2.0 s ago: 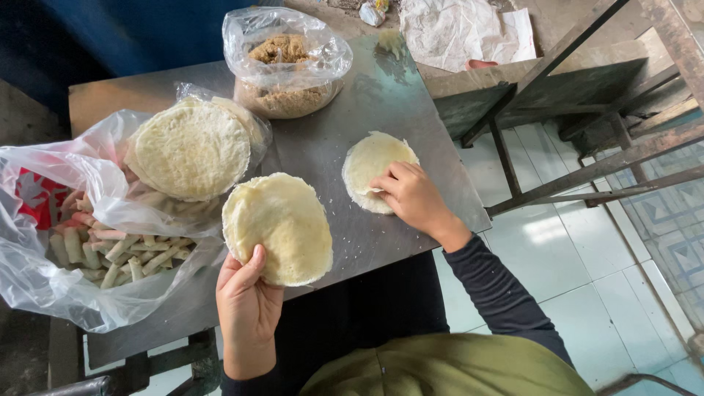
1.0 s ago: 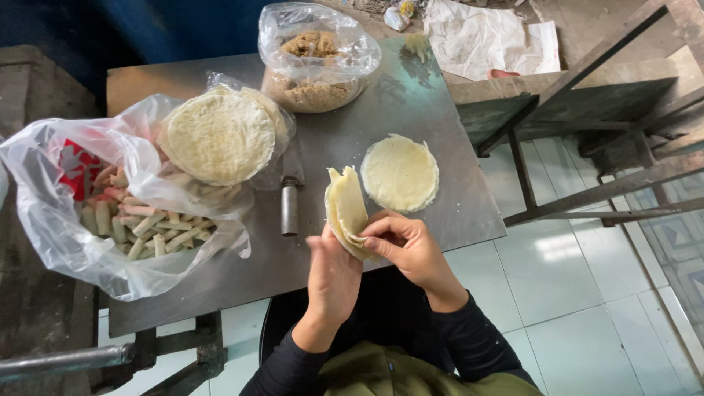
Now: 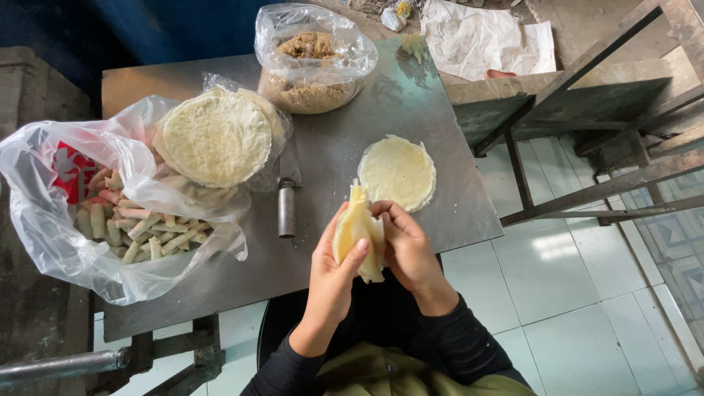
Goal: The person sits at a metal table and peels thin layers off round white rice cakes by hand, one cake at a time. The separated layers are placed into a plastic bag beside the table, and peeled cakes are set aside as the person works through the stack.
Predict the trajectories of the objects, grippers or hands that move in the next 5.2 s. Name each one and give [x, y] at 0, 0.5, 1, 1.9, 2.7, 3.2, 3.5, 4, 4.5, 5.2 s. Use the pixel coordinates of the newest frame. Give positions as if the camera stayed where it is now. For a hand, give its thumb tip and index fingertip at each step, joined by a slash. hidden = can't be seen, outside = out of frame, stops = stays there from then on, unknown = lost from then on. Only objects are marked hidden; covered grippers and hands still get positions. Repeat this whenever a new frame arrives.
thin stack of round rice wrappers: [357, 233] [337, 234] [299, 226] [332, 213] [342, 211] [342, 212] [348, 213] [347, 212] [348, 211] [355, 214]
single round rice wrapper: hidden [399, 201] [395, 173] stops
left hand: [360, 249]/[350, 216] [304, 233]/[331, 219] [263, 236]/[285, 215] [281, 237]/[340, 211] [283, 235]/[354, 203] [366, 267]/[361, 222] [363, 268]/[361, 222] [358, 260]/[359, 222] stops
right hand: [387, 213]/[372, 211] [431, 166]/[420, 166] [388, 187]/[388, 182] [359, 250]/[365, 224] [365, 258]/[358, 242] [370, 250]/[361, 241] [374, 253]/[364, 246] [371, 259]/[362, 247] [374, 265]/[365, 246] [386, 237]/[382, 233]

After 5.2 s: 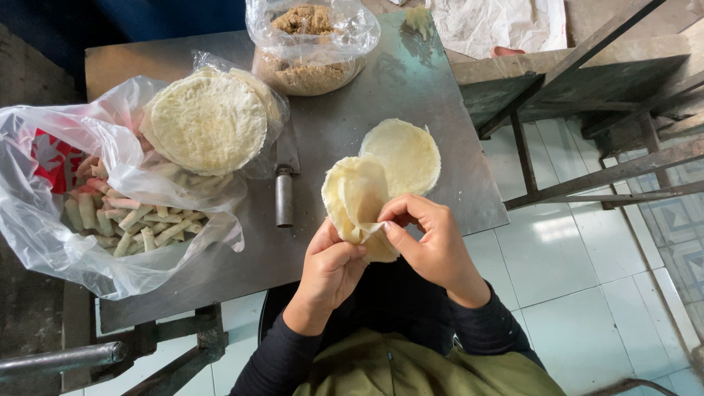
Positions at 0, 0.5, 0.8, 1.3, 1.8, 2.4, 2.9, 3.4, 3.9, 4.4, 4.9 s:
thin stack of round rice wrappers: [355, 201] [362, 198] [362, 206] [354, 210] [356, 207] [361, 217] [328, 203] [281, 204] [303, 201] [334, 198] [348, 198]
single round rice wrapper: hidden hidden hidden [389, 208] [379, 211] [391, 202] [416, 165] [398, 158] stops
left hand: [361, 250]/[362, 208] [375, 233]/[375, 210] [361, 236]/[365, 211] [343, 221]/[358, 205] [352, 210]/[368, 208] [363, 211]/[367, 201] [296, 207]/[303, 186] [256, 214]/[262, 191] [280, 211]/[287, 190] [302, 208]/[333, 190] [366, 230]/[359, 201]
right hand: [388, 225]/[384, 221] [381, 226]/[374, 221] [394, 201]/[378, 199] [407, 187]/[400, 190] [366, 213]/[367, 205] [373, 217]/[380, 194] [451, 136]/[443, 138] [392, 172]/[389, 165] [390, 178]/[380, 169] [368, 238]/[362, 222] [377, 225]/[371, 223]

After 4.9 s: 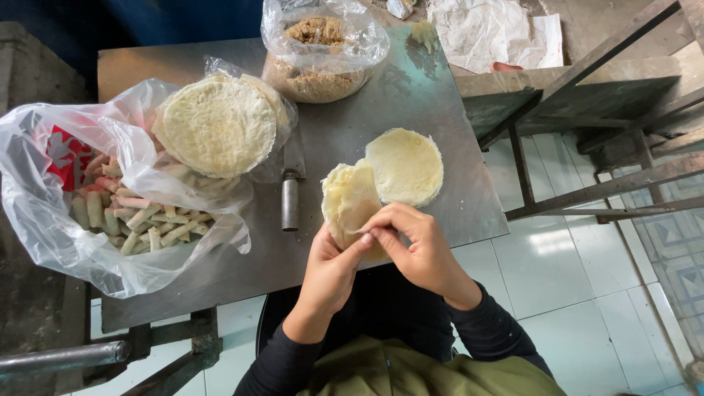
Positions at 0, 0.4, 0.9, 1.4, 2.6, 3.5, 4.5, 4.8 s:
thin stack of round rice wrappers: [351, 205] [361, 224] [341, 227] [297, 212] [344, 216] [304, 212] [362, 204] [355, 208]
single round rice wrapper: hidden [380, 222] [424, 183] [401, 163] [397, 138] hidden hidden hidden
left hand: [368, 237]/[361, 208] [363, 245]/[368, 220] [321, 243]/[328, 218] [287, 236]/[286, 210] [291, 214]/[320, 200] [261, 224]/[288, 205] [354, 235]/[365, 200] [350, 227]/[357, 204]
right hand: [379, 232]/[373, 230] [376, 218]/[377, 218] [456, 146]/[442, 145] [399, 180]/[392, 175] [442, 157]/[431, 151] [411, 198]/[391, 191] [379, 226]/[369, 227] [402, 206]/[389, 200]

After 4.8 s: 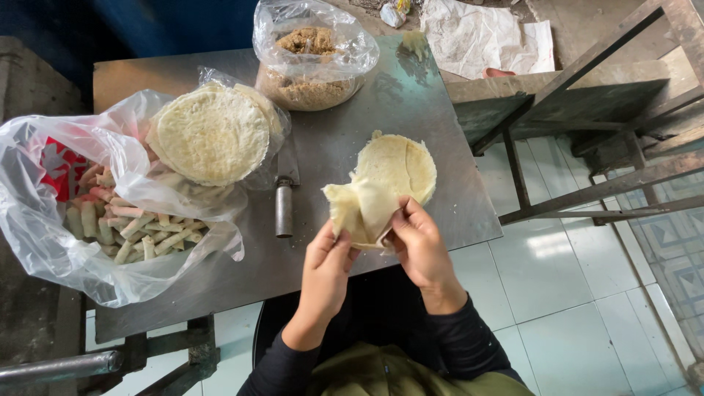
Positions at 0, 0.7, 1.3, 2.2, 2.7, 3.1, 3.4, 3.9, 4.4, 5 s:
thin stack of round rice wrappers: [350, 213] [285, 211] [295, 213] [363, 223] [362, 225] [377, 220] [370, 234] [372, 233] [372, 230] [372, 236]
single round rice wrapper: [377, 207] [446, 119] [394, 170] stops
left hand: [345, 233]/[352, 210] [265, 231]/[270, 210] [275, 232]/[281, 210] [359, 244]/[348, 211] [357, 242]/[356, 230] [357, 243]/[361, 231] [356, 239]/[358, 241] [350, 234]/[358, 238] [371, 235]/[368, 216] [375, 247]/[365, 230]
right hand: [397, 211]/[384, 206] [465, 111]/[460, 101] [401, 201]/[390, 193] [374, 231]/[365, 230] [381, 231]/[371, 229] [377, 238]/[368, 239] [378, 245]/[377, 244] [388, 223]/[382, 220] [388, 230]/[376, 219] [387, 226]/[379, 214]

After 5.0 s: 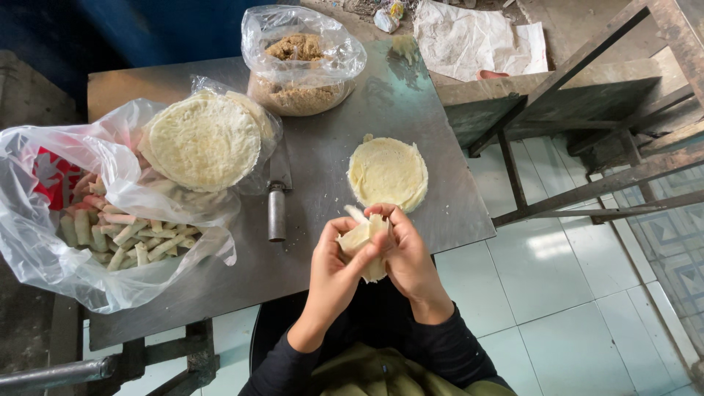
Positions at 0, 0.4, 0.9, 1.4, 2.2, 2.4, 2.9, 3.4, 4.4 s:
thin stack of round rice wrappers: [366, 239] [361, 220] [328, 231] [232, 225] [280, 217] [292, 216] [331, 205] [407, 138] [388, 174]
single round rice wrapper: hidden hidden [390, 227] [445, 98] [384, 174] [387, 178] [387, 178] [387, 178] hidden
left hand: [370, 249]/[360, 232] [316, 222]/[322, 218] [311, 227]/[319, 224] [212, 225]/[219, 208] [267, 220]/[275, 203] [284, 214]/[293, 197] [329, 209]/[339, 194] [377, 131]/[377, 120] [258, 154]/[237, 136]
right hand: [381, 229]/[373, 216] [408, 212]/[399, 204] [397, 212]/[401, 211] [434, 128]/[430, 122] [420, 203]/[400, 188] [432, 163]/[428, 153] [408, 166]/[421, 154] [431, 142]/[426, 138] [373, 167]/[385, 141]

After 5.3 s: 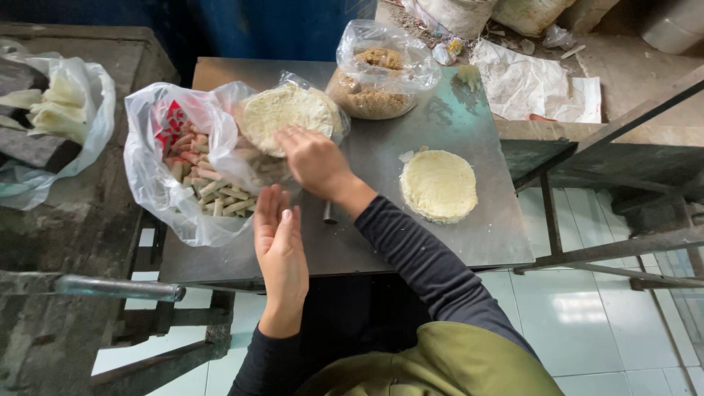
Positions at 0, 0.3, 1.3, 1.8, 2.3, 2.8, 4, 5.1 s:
thick stack of round rice wrappers: [284, 119] [321, 82] [436, 272] [441, 272] [459, 275] [418, 237] [425, 192] [399, 195]
left hand: [285, 215]/[267, 188] [300, 200]/[314, 172] [411, 301]/[410, 278] [412, 292]/[419, 285] [423, 295]/[430, 281] [402, 259]/[414, 247] [406, 247]/[411, 217] [375, 195]/[413, 208]
right hand: [290, 149]/[273, 126] [359, 109]/[354, 93] [424, 300]/[440, 271] [441, 293]/[446, 272] [440, 299]/[452, 267] [450, 251]/[442, 240] [457, 214]/[442, 197] [412, 235]/[408, 221]

